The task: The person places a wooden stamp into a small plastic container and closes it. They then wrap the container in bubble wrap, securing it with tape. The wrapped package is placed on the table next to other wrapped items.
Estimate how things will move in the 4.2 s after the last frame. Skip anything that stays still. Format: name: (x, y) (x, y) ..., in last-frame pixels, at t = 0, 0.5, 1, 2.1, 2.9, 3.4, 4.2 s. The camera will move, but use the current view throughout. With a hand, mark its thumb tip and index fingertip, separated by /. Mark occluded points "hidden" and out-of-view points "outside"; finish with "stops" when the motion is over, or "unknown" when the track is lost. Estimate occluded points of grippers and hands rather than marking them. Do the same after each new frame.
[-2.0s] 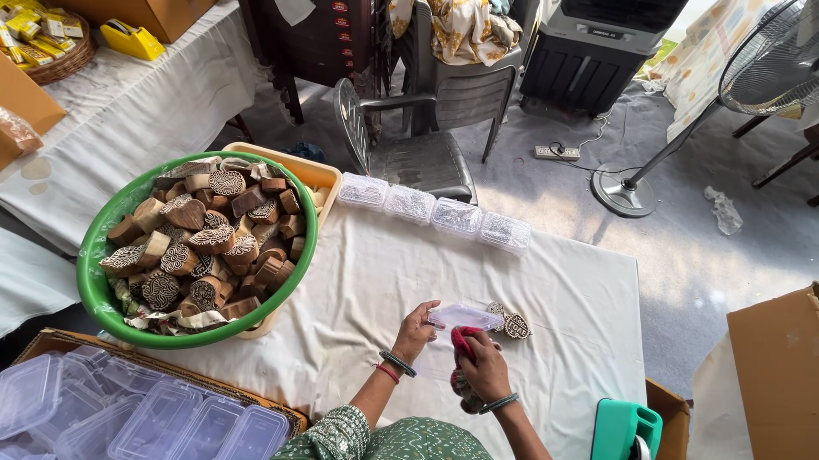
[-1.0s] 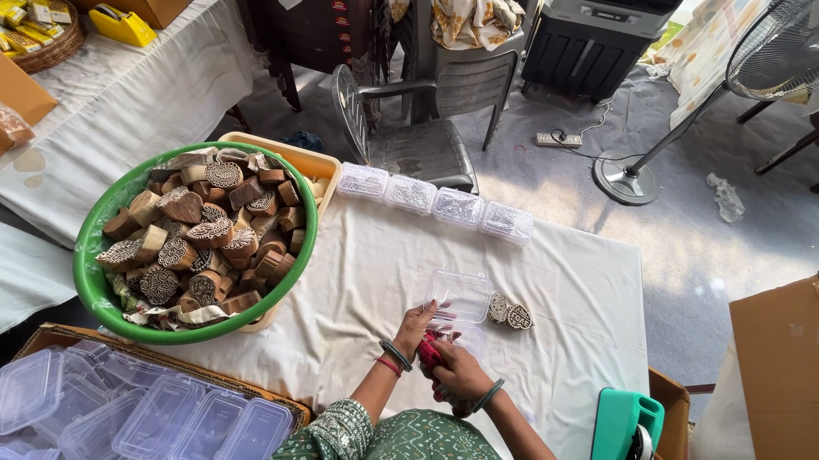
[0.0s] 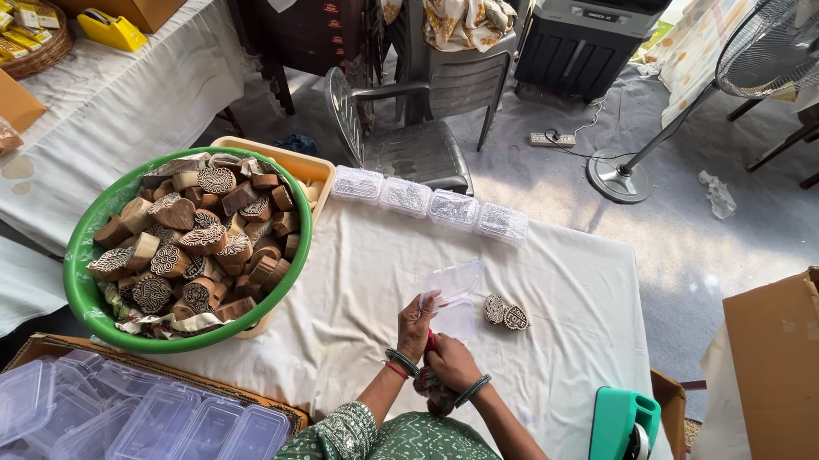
clear plastic hinged container: (450, 296) (430, 295) (450, 315) (456, 310) stops
red and green patterned cloth: (434, 378) (484, 387) (493, 390) stops
oval carved wooden stamp: (494, 309) (494, 309) (494, 309) (494, 309) (494, 303) (493, 302) (444, 312)
left hand: (430, 296)/(441, 292) (402, 280)/(413, 283) (434, 291)/(433, 289) (433, 336)/(426, 311) stops
right hand: (431, 350)/(434, 346) (478, 379)/(478, 370) (474, 333)/(475, 331) (512, 331)/(525, 314) (490, 323)/(502, 292) (489, 320)/(502, 292) (439, 326)/(452, 302)

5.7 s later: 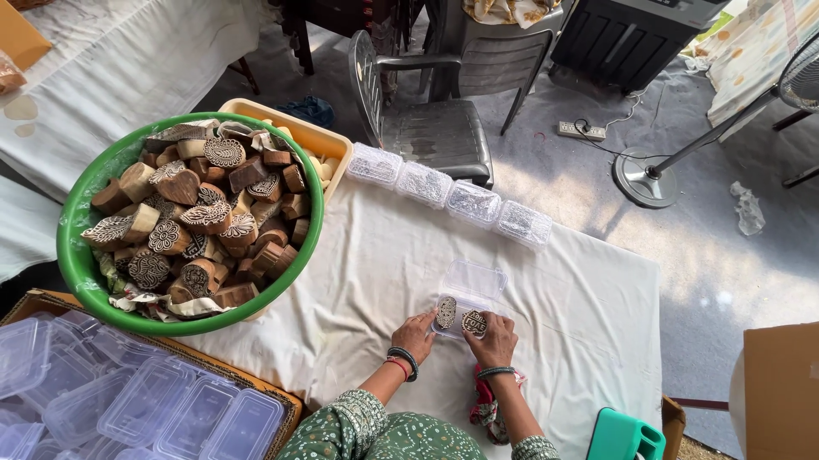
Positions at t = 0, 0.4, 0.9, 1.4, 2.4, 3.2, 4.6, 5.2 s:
right hand: (463, 333)/(480, 314) (461, 331)/(478, 313) (497, 293)/(508, 274) (482, 340)/(481, 335) (487, 351)/(484, 335) (528, 428)/(531, 420) outside outside

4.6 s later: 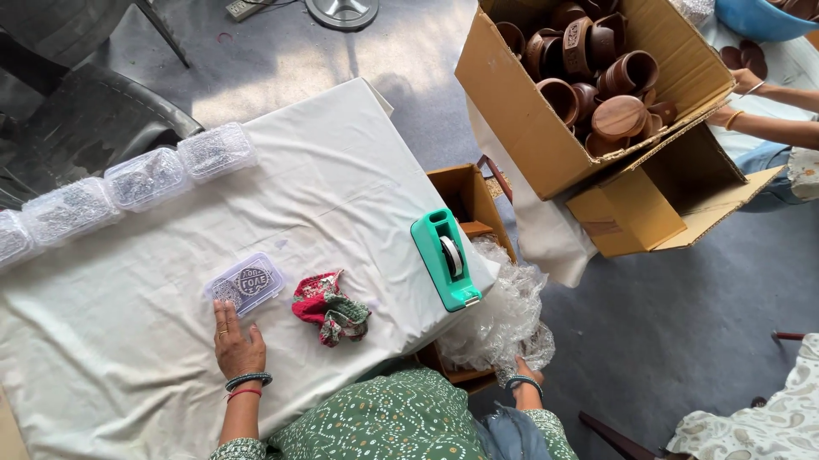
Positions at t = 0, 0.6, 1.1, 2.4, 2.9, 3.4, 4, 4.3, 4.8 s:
bubble wrap sheet: (527, 348) (527, 330) (520, 327) (424, 349) (248, 331) (257, 332) (276, 314) (284, 313) (312, 309)
left hand: (253, 324)/(225, 298) (257, 321)/(231, 293) (286, 307)/(274, 296) (358, 342)/(378, 329) (201, 357)/(209, 346) (205, 334)/(219, 318) (211, 318)/(227, 316) (205, 318)/(218, 323) (294, 313)/(268, 284)
right hand: (516, 351)/(522, 362) (543, 334)/(550, 332) (520, 332)/(534, 324) (486, 326)/(487, 301) (473, 326)/(480, 309) unknown

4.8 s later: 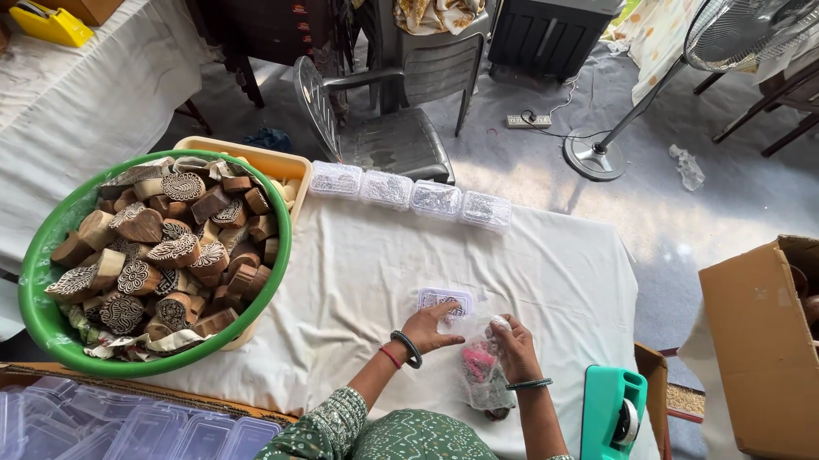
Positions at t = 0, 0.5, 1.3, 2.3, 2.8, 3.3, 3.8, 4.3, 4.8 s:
bubble wrap sheet: (479, 348) (460, 332) (441, 315) (435, 309) (441, 311) (438, 307) (440, 309) (443, 314) (453, 303)
left hand: (464, 340)/(454, 305) (421, 281)/(421, 290) (390, 281)/(388, 268) (434, 339)/(437, 285) (425, 311)/(412, 282) (435, 334)/(439, 284) (425, 335)/(428, 278) (425, 312)/(417, 288) (392, 273)/(386, 280)
right hand: (496, 322)/(493, 320) (510, 312)/(512, 316) (493, 292)/(494, 303) (444, 304)/(443, 290) (466, 302)/(471, 288) (447, 313)/(459, 283) (452, 341)/(457, 282) (461, 312)/(465, 300) (506, 284)/(507, 298)

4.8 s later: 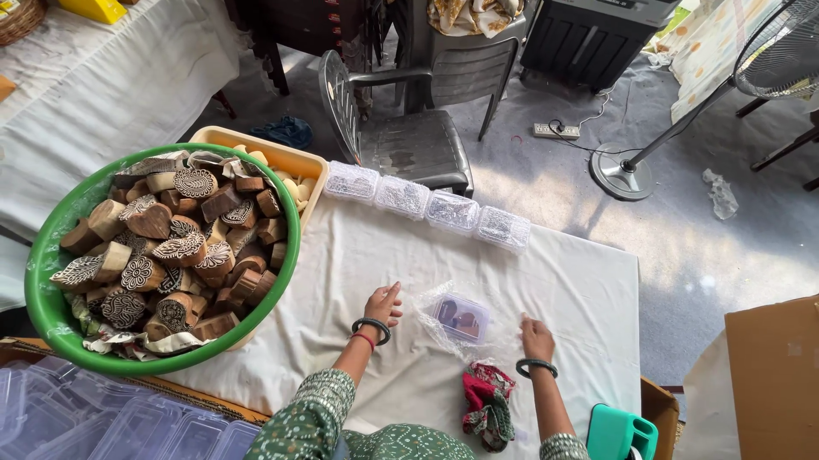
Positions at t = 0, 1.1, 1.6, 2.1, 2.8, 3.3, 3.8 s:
bubble wrap sheet: (462, 325) (459, 306) (448, 305) (448, 301) (440, 301) (438, 306) (440, 308)
left hand: (403, 287)/(397, 292) (437, 297)/(431, 296) (455, 354)/(462, 327) (458, 346)/(463, 312) (455, 354)/(464, 313) stops
right hand: (520, 313)/(520, 327) (472, 313)/(480, 317) (471, 311)/(482, 314) (462, 328)/(467, 308) (473, 287)/(480, 263) (462, 311)/(463, 310) (473, 298)/(473, 292)

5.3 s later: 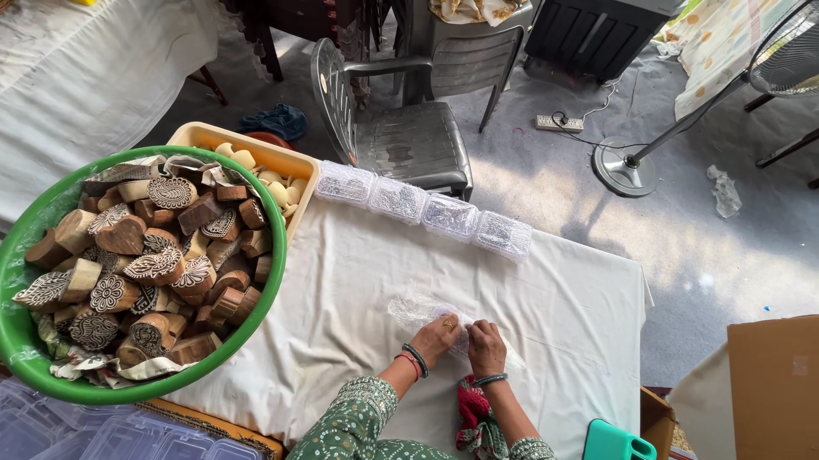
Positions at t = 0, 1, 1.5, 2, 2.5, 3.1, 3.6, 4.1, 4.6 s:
bubble wrap sheet: (443, 323) (449, 327) (449, 322) (450, 326) (448, 324) (448, 325) (450, 326) (457, 328) (465, 334)
left hand: (448, 336)/(461, 320) (446, 330)/(453, 319) (453, 357)/(482, 335) (457, 371)/(479, 339) (457, 372)/(478, 339) (456, 371)/(479, 339) (454, 365)/(479, 340) (456, 353)/(473, 332) (418, 303)/(423, 301)
right hand: (469, 328)/(468, 326) (480, 345)/(487, 341) (488, 339)/(493, 338) (502, 347)/(499, 325) (491, 348)/(489, 342) (483, 340)/(490, 328) (482, 345)/(481, 341) (472, 352)/(472, 326) (458, 356)/(468, 328)

